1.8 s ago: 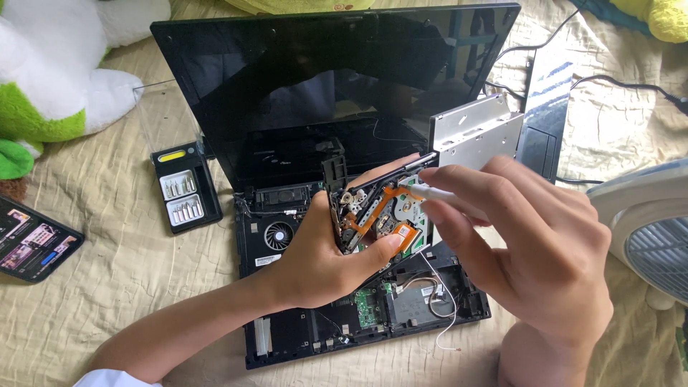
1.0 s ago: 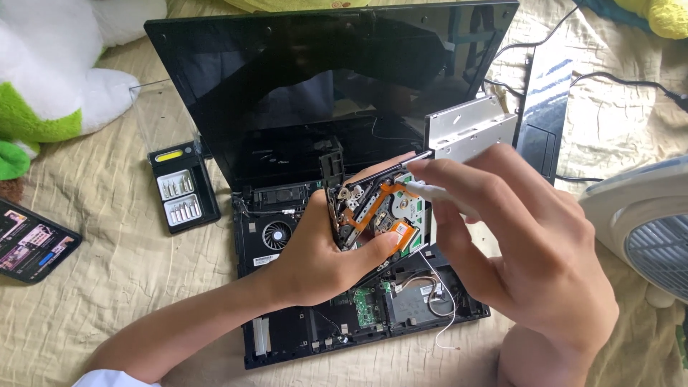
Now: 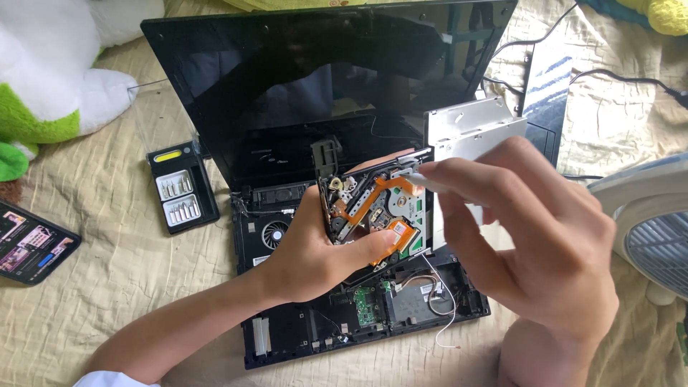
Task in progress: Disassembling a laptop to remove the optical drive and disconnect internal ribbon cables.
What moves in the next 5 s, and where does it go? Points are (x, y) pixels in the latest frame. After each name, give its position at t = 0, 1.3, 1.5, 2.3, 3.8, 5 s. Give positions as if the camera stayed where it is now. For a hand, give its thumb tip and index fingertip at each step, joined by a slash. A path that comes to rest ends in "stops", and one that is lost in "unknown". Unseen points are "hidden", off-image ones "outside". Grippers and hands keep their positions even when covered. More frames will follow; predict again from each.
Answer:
optical drive with silver casing and orange ribbon: (410, 196) (411, 194) (411, 195) (413, 195) (339, 116) (351, 128)
white precision screwdriver: (443, 186) (460, 179) (460, 182) (466, 180) (385, 231) (383, 224)
left hand: (400, 231)/(400, 234) (400, 231)/(409, 170) (401, 235)/(413, 200) (403, 233)/(409, 231) (325, 180)/(288, 62) (339, 184)/(321, 83)
right hand: (461, 181)/(434, 177) (450, 181)/(447, 159) (461, 183)/(440, 158) (458, 174)/(448, 155) (380, 251)/(394, 232) (385, 213)/(393, 213)

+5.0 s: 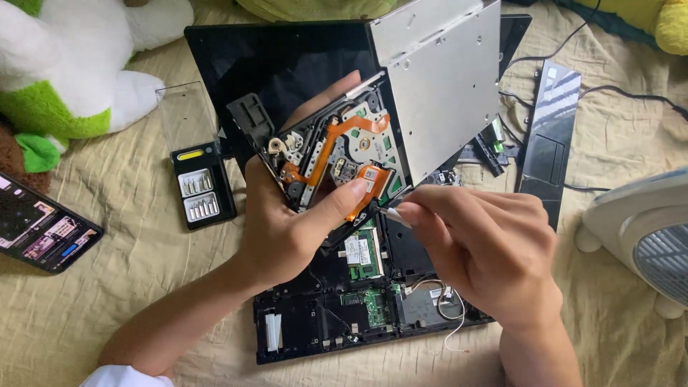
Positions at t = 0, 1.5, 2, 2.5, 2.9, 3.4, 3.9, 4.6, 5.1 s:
white precision screwdriver: (404, 218) hidden hidden (406, 218) (438, 199) (443, 204) (448, 205) (457, 212) (434, 206)
right hand: (407, 207)/(413, 209) (408, 223)/(392, 207) (421, 223)/(395, 203) (427, 212)/(402, 202) (464, 186)/(441, 185) (449, 207)/(436, 184) (435, 204)/(437, 185) (447, 196)/(445, 177) (425, 204)/(428, 183)

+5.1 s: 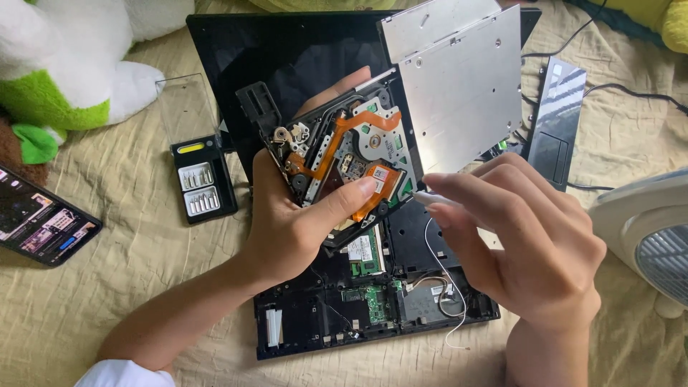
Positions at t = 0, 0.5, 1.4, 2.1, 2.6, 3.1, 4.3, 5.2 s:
white precision screwdriver: (443, 203) (438, 203) (457, 202) (418, 217) (399, 223) (397, 227) (403, 224) (405, 224)
right hand: (433, 201)/(437, 179) (447, 193)/(442, 180) (436, 208)/(444, 165) (438, 209)/(422, 202) (412, 220)/(401, 208) (416, 223)/(401, 208) (398, 239)/(396, 198) (407, 234)/(386, 210)

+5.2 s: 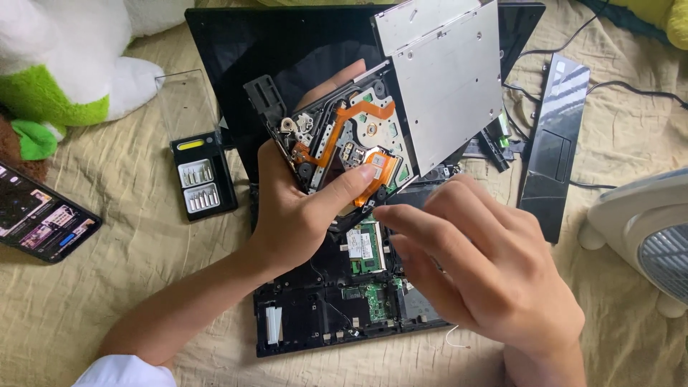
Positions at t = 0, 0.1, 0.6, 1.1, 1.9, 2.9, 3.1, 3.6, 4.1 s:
optical drive with silver casing and orange ribbon: (385, 116) (385, 117) (384, 115) (385, 114) (368, 104) (379, 109) (385, 113) (368, 96) (289, 51)
white precision screwdriver: (405, 221) (406, 221) (407, 221) (432, 228) hidden hidden hidden hidden hidden
left hand: (373, 164)/(360, 72) (372, 163)/(361, 72) (372, 163)/(359, 69) (371, 163)/(357, 68) (358, 148)/(335, 57) (366, 151)/(351, 68) (373, 156)/(359, 72) (341, 148)/(329, 50) (261, 115)/(189, 69)
right hand: (407, 231)/(386, 206) (395, 241)/(394, 207) (398, 233)/(395, 191) (394, 215)/(424, 206) (376, 198)/(371, 195) (388, 188)/(374, 189) (400, 186)/(393, 189) (558, 135)/(548, 137) (460, 166)/(446, 172)

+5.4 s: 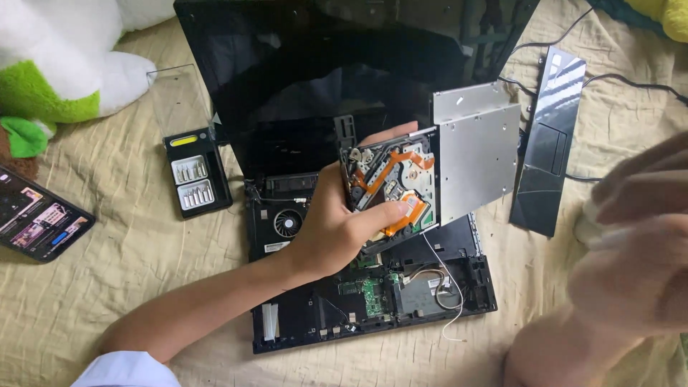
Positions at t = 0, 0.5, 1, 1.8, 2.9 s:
optical drive with silver casing and orange ribbon: (428, 172) (433, 190) (435, 183) (435, 204) (441, 221)
white precision screwdriver: hidden (486, 199) (540, 176) hidden (522, 151)
left hand: (409, 205)/(415, 130) (421, 215)/(431, 146) (378, 147)/(420, 129) (388, 162)/(421, 165) (384, 209)/(354, 219)
right hand: (655, 244)/(583, 251) (522, 189)/(489, 181) (647, 109)/(571, 156) (619, 148)/(537, 194) (563, 114)/(503, 173)

